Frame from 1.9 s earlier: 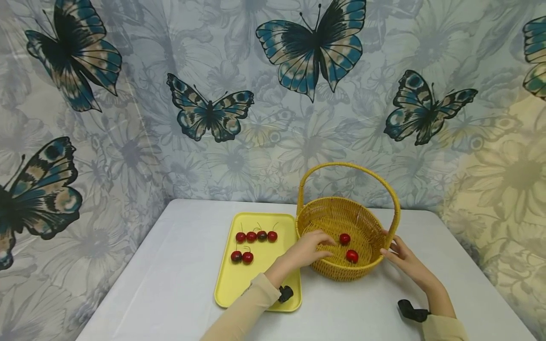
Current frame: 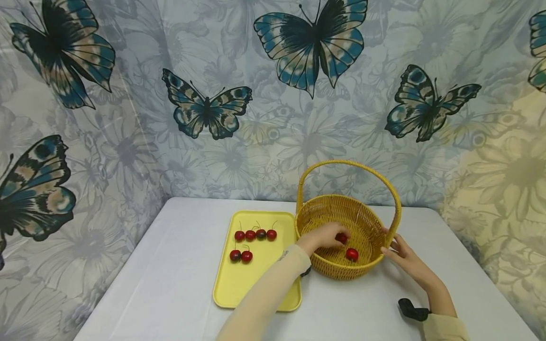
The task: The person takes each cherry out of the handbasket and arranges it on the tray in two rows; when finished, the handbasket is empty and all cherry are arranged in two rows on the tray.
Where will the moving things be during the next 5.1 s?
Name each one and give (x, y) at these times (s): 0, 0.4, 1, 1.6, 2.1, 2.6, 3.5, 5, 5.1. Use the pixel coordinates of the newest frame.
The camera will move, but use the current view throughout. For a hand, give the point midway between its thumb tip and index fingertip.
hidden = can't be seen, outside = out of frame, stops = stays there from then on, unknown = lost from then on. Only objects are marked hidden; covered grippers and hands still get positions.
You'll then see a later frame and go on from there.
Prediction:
dark red cherry: (341, 238) (341, 240) (343, 239) (344, 238) (339, 237) (332, 239) (303, 248) (260, 251) (259, 253)
left hand: (356, 243) (354, 245) (357, 242) (357, 241) (353, 240) (345, 243) (316, 251) (272, 255) (271, 256)

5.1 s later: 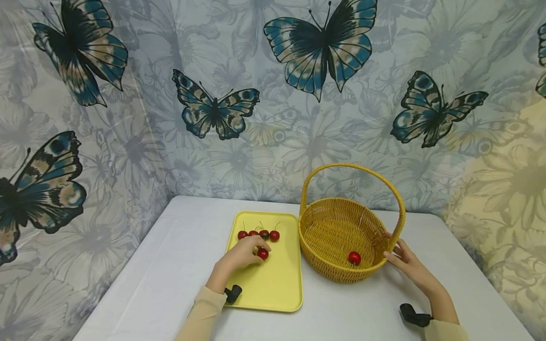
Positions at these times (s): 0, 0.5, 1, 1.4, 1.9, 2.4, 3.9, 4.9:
left hand: (274, 257) (273, 259) (274, 256) (280, 255) (299, 255) (324, 258) (363, 258) (367, 258)

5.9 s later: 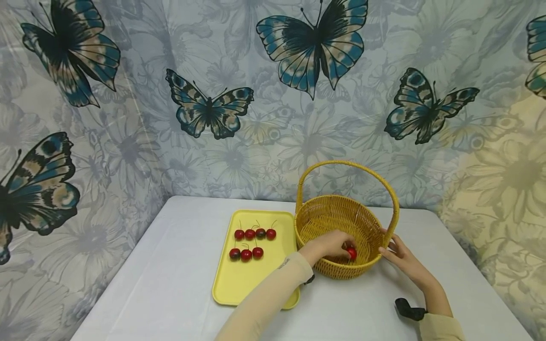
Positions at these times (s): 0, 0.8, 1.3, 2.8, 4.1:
bright red cherry: (351, 254) (352, 246) (343, 240) (311, 230) (277, 238)
left hand: (363, 255) (364, 247) (355, 241) (322, 231) (288, 240)

